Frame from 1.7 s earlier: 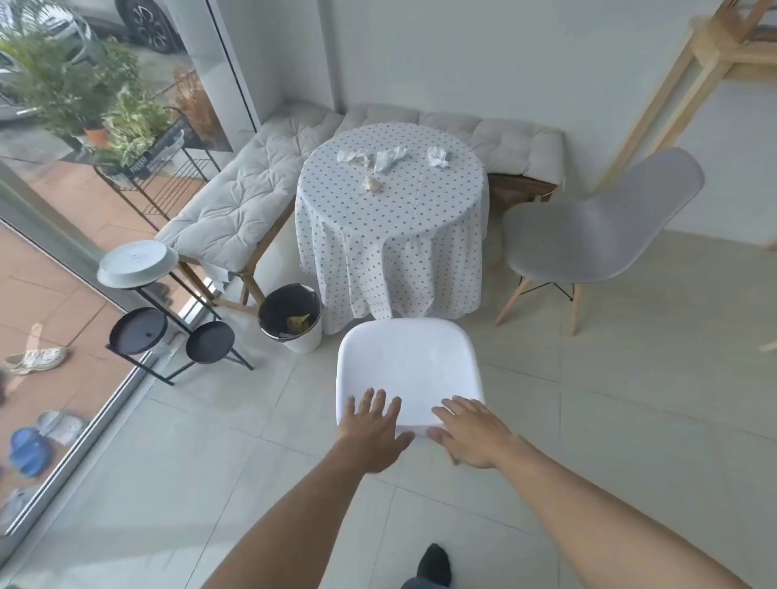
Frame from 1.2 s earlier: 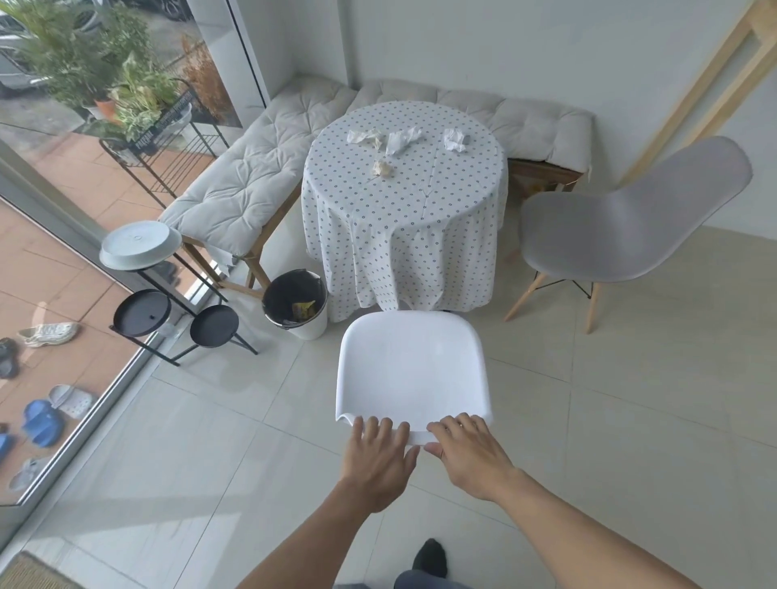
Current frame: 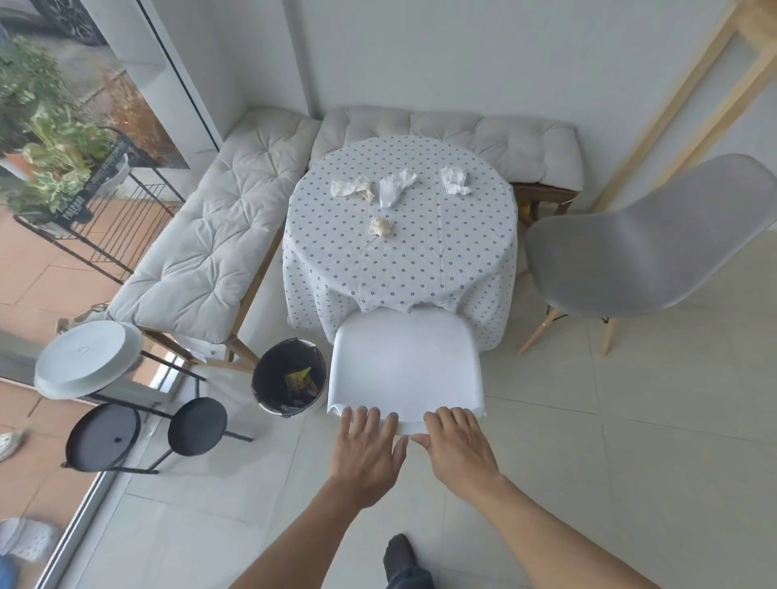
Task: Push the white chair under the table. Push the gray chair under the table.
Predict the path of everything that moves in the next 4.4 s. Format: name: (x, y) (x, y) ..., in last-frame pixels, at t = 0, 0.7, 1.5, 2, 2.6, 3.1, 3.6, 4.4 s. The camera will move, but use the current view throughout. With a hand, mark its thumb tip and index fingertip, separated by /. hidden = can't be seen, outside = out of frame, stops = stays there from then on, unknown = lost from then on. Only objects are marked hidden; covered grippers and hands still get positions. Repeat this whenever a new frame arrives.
white plastic chair: (406, 368) (399, 339) (425, 361) stops
left hand: (402, 436)/(386, 426) (392, 376)/(394, 350) (618, 306)/(607, 270) (740, 247)/(718, 216) (710, 175)/(684, 157) (687, 159)/(652, 153) (719, 177)/(685, 179) outside/(754, 192)
right hand: (417, 431)/(435, 433) (415, 374)/(432, 361) (677, 296)/(683, 279) outside (766, 155)/(756, 145) (714, 145)/(690, 139) (740, 156)/(706, 154) outside/(744, 175)

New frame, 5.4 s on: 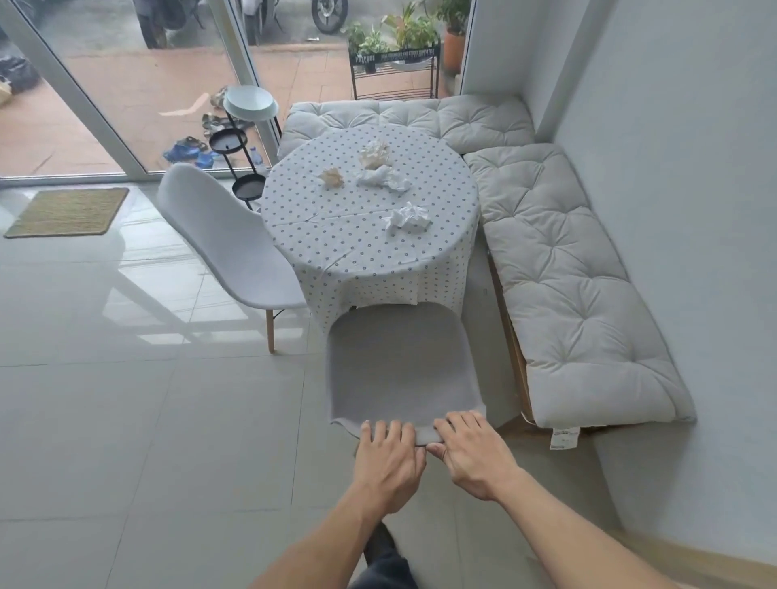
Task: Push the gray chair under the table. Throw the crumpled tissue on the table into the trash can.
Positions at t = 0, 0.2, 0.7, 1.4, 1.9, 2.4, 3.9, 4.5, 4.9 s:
gray plastic chair: (403, 374) (402, 351) (406, 334) (401, 345) stops
small beige tissue ball: (331, 179) (331, 179) (331, 179) (331, 179) (331, 179) (331, 179) (325, 176) (279, 152) (253, 139)
crumpled white tissue: (407, 219) (407, 219) (407, 219) (407, 219) (407, 219) (407, 219) (384, 211) (316, 161) (267, 142)
left hand: (419, 446)/(403, 440) (415, 408)/(399, 406) (421, 369)/(410, 361) (383, 311)/(370, 288) (311, 241)/(306, 220) (262, 195)/(264, 179) (310, 174)/(313, 180) (267, 142)/(269, 147) (246, 143)/(249, 144)
right hand: (431, 442)/(440, 430) (427, 402)/(436, 394) (436, 364)/(441, 357) (421, 307)/(430, 287) (357, 252)/(373, 234) (326, 198)/(350, 190) (383, 210)/(385, 208) (316, 160)/(319, 158) (267, 140)/(270, 138)

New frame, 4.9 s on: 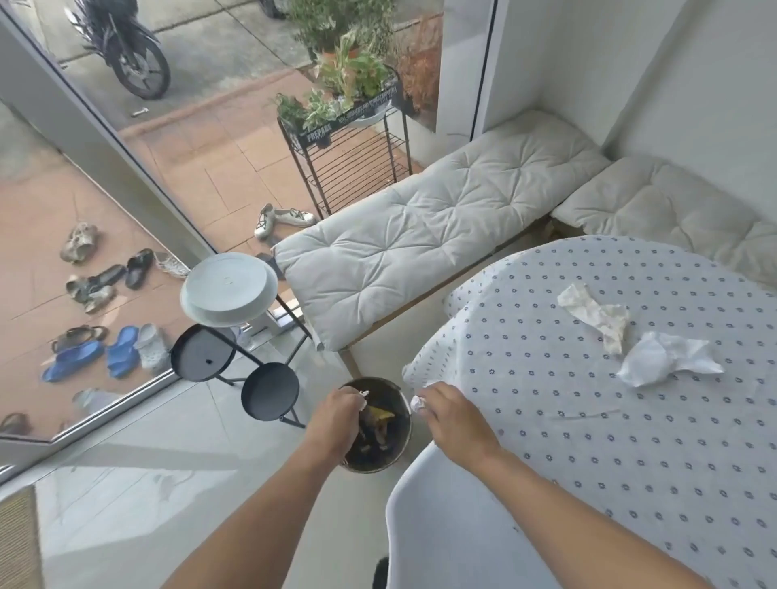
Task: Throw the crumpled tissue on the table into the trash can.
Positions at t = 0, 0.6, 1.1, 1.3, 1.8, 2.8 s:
small beige tissue ball: (362, 396) (349, 407) (380, 427) stops
crumpled white tissue: (419, 402) (373, 414) (364, 431) stops
twisted cream tissue: (596, 316) (596, 316) (596, 316) (596, 316) (596, 316) (391, 350)
long white tissue: (667, 357) (667, 357) (667, 357) (667, 357) (667, 357) (409, 349)
left hand: (361, 415)/(363, 411) (341, 410)/(352, 399) (381, 348)/(382, 327) (451, 317)/(452, 294) (595, 338)/(620, 305) (377, 363)/(388, 362)
right hand: (427, 404)/(419, 392) (369, 421)/(370, 397) (405, 363)/(409, 342) (491, 342)/(497, 321) (639, 374)/(658, 343) (407, 364)/(401, 352)

